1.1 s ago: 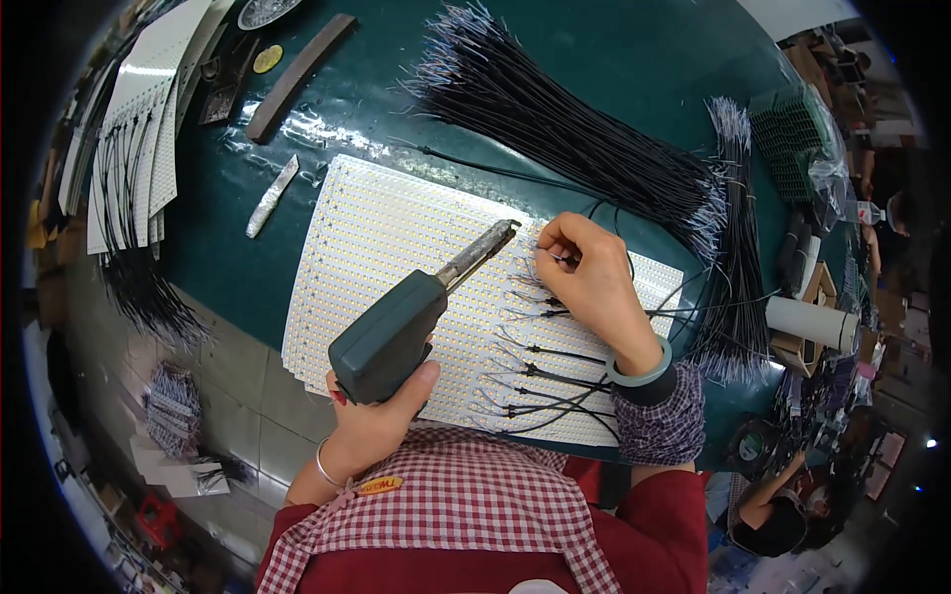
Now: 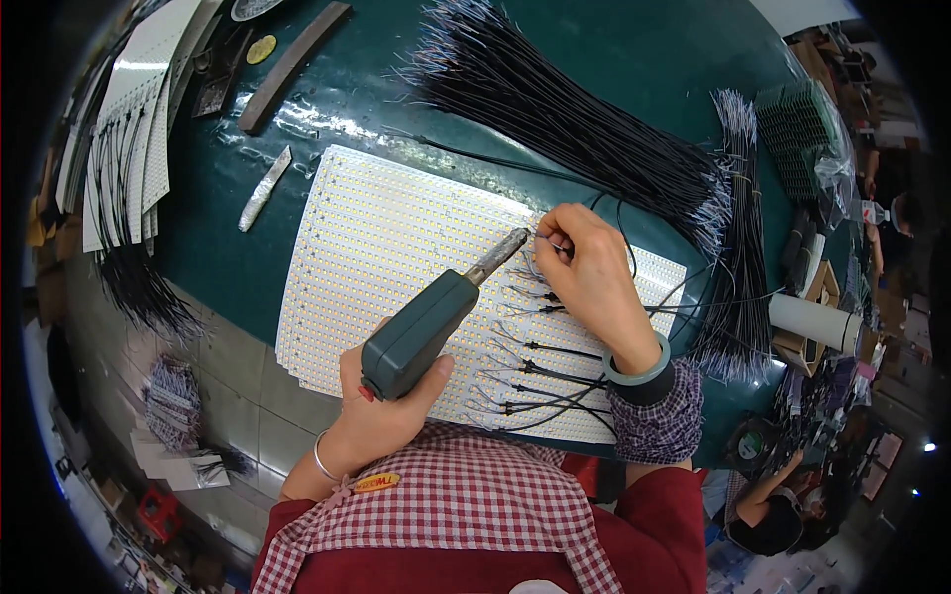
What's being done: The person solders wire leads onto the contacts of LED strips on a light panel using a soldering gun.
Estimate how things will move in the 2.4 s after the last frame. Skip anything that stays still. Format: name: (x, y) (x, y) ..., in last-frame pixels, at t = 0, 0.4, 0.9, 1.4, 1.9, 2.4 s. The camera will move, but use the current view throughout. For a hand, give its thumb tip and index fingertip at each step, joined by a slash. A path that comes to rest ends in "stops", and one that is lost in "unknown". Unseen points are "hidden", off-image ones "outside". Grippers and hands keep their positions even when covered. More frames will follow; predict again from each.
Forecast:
dark green soldering gun: (431, 321) (413, 323) (400, 320) (414, 319) stops
left hand: (450, 362)/(440, 345) (434, 368)/(424, 348) (427, 366)/(415, 335) (438, 364)/(429, 345) stops

